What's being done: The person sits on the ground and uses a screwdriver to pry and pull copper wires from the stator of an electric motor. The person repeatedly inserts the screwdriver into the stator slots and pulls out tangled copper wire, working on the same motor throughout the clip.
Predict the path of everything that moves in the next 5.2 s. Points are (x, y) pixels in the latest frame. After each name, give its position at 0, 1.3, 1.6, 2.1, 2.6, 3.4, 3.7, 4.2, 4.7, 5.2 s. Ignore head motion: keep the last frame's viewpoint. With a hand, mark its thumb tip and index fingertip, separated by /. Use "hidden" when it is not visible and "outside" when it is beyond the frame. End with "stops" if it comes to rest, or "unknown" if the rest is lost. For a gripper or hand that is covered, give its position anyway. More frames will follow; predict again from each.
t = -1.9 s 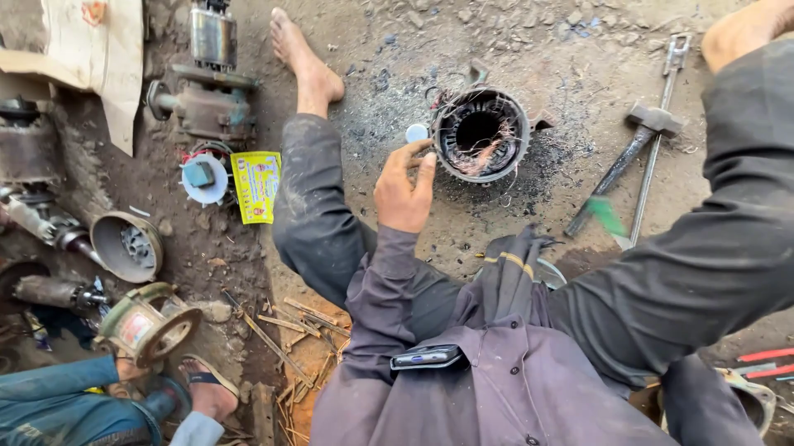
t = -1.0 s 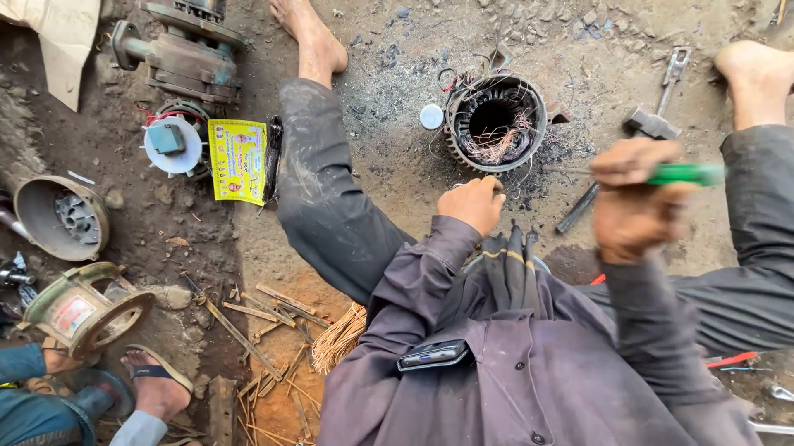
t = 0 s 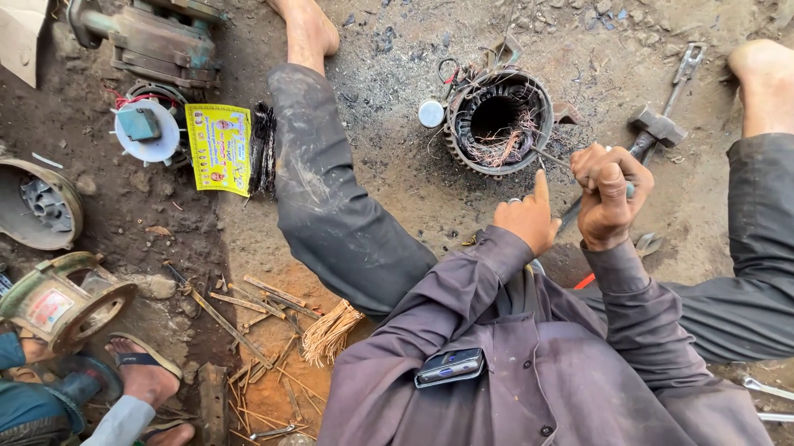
green-handled screwdriver: (583, 173) (552, 184) (553, 184) (553, 182) (583, 172) (543, 195) (585, 187) (585, 170) (586, 166) (578, 157)
left hand: (558, 225)/(536, 170) (550, 216)/(545, 200) (545, 220)/(542, 173) (449, 117)/(446, 115) (456, 76)/(447, 80) (450, 75)/(439, 80) (453, 71)/(442, 76) (459, 66)/(444, 74) stops
right hand: (615, 167)/(595, 185) (548, 202)/(557, 198) (557, 212)/(565, 203) (551, 203)/(562, 191) (597, 185)/(598, 172) (549, 215)/(552, 193) (594, 214)/(592, 190) (594, 190)/(593, 171) (597, 189)/(592, 169) (594, 177)/(592, 171)

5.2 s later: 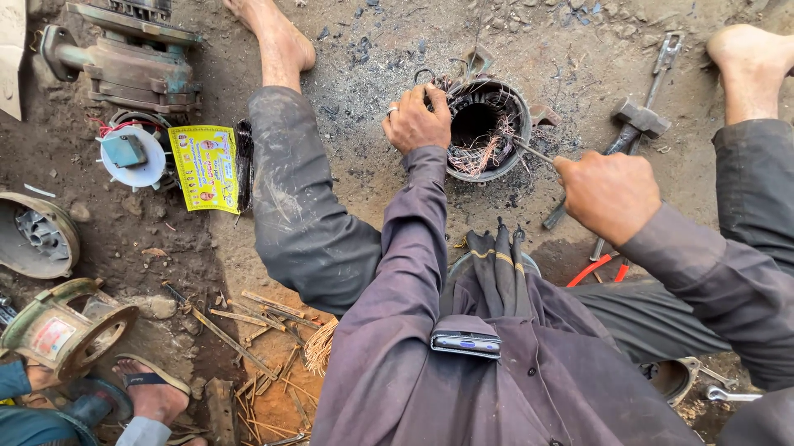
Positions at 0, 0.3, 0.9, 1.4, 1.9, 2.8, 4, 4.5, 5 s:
green-handled screwdriver: (555, 164) (549, 162) (555, 177) (558, 180) (557, 183) (550, 192) (542, 154) (562, 162) (587, 173)
right hand: (570, 184)/(570, 177) (564, 181)/(568, 181) (562, 197)/(559, 175) (561, 196)/(563, 181) (563, 202)/(563, 182) (561, 219)/(558, 195) (554, 120)/(557, 113) (499, 89)/(497, 119) (721, 177)/(655, 179)

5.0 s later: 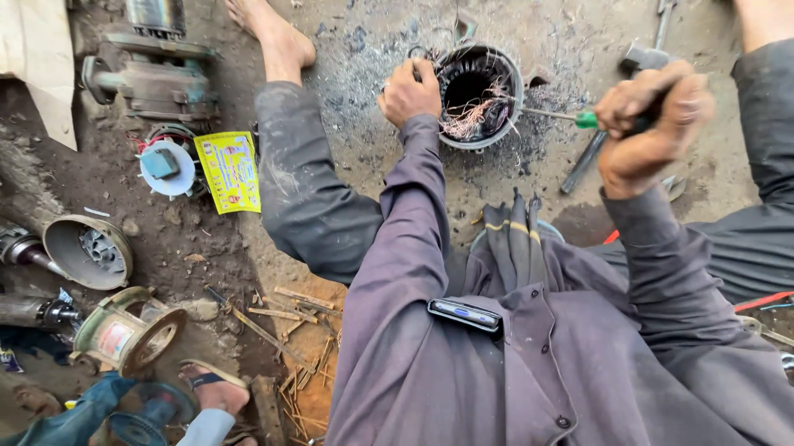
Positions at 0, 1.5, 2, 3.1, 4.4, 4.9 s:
green-handled screwdriver: (572, 118) (543, 135) (560, 151) (564, 149) (564, 152) (549, 161)
left hand: (418, 56)/(419, 70) (428, 61)/(423, 66) (433, 63)/(427, 69) (432, 55)/(425, 64) (431, 58)/(424, 68) (425, 40)/(412, 49)
right hand: (702, 94)/(643, 113) (544, 159)/(566, 153) (557, 165)/(575, 159) (563, 170)/(570, 154) (567, 171)/(573, 153) (548, 177)/(559, 174)

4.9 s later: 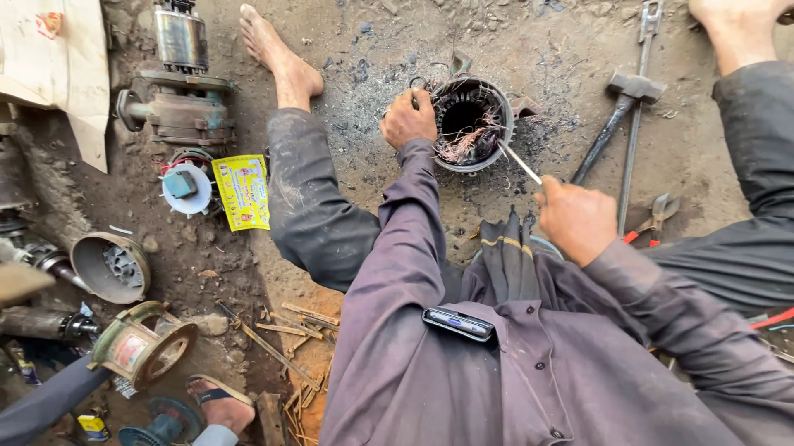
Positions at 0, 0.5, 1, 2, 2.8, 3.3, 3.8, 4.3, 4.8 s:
green-handled screwdriver: (538, 181) (550, 176) (542, 166) (539, 183) (537, 171) (532, 173) (553, 148) (547, 165) (537, 193)
left hand: (419, 73)/(409, 81) (421, 78)/(412, 87) (418, 90)/(410, 95) unknown
right hand: (538, 197)/(549, 193) (544, 187)/(551, 173) (543, 176)/(554, 177) (538, 199)/(548, 186) (542, 191)/(551, 187) (529, 186)/(541, 183) (559, 168)/(557, 143) (547, 180)/(567, 174) (534, 208)/(545, 199)

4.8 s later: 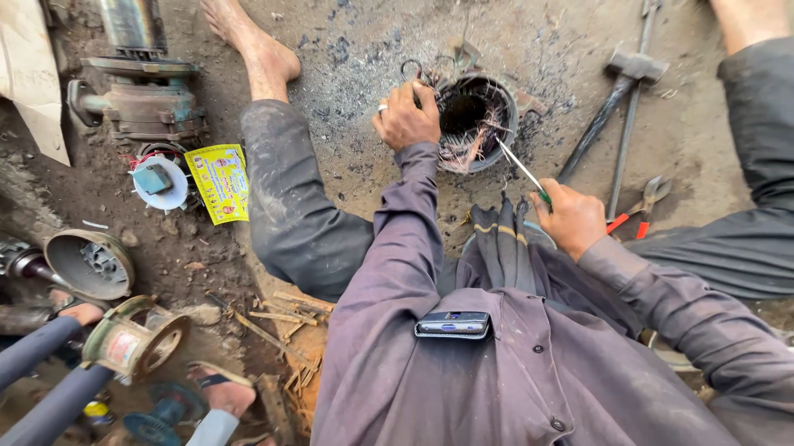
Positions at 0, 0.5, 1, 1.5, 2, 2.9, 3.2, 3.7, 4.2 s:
green-handled screwdriver: (533, 181) (532, 169) (438, 108) (530, 140) (530, 163) (531, 123) (532, 131) (532, 143) (536, 148)
left hand: (416, 76)/(410, 80) (411, 60)/(407, 70) (412, 64)/(406, 68) (414, 61)/(408, 70) (411, 57)/(407, 73) (411, 64)/(404, 72) (410, 69)/(403, 78) (407, 60)/(402, 73) (405, 59)/(396, 69)
right hand: (530, 196)/(541, 187) (539, 187)/(543, 170) (426, 122)/(452, 106) (527, 153)/(543, 147) (534, 177)/(538, 163) (547, 139)/(548, 120) (452, 98)/(454, 93) (537, 161)/(544, 148) (535, 163)/(548, 149)

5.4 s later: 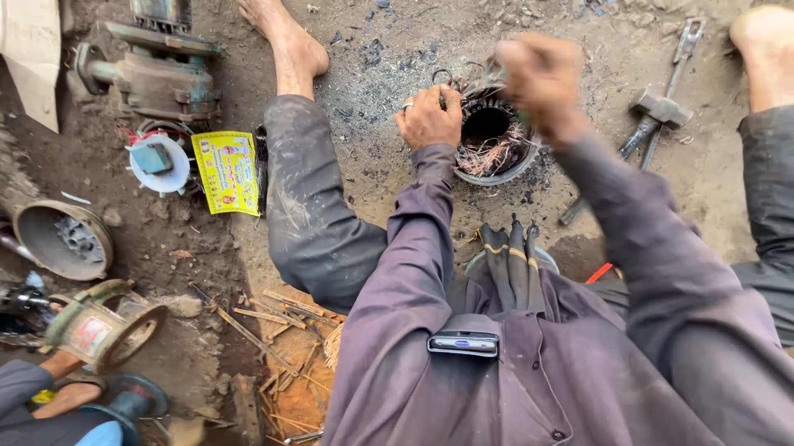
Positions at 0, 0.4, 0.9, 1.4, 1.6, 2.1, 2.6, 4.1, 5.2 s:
green-handled screwdriver: hidden (589, 169) (578, 173) (578, 177) (561, 191) (574, 184) (549, 202) (540, 185) (627, 181)
right hand: (508, 49)/(513, 76) (657, 163)/(640, 187) (645, 173)/(622, 196) (624, 172)/(608, 162) (571, 207)/(574, 182) (567, 199)/(582, 186) (548, 214)/(555, 201) (585, 213)/(573, 185) (778, 178)/(722, 203)

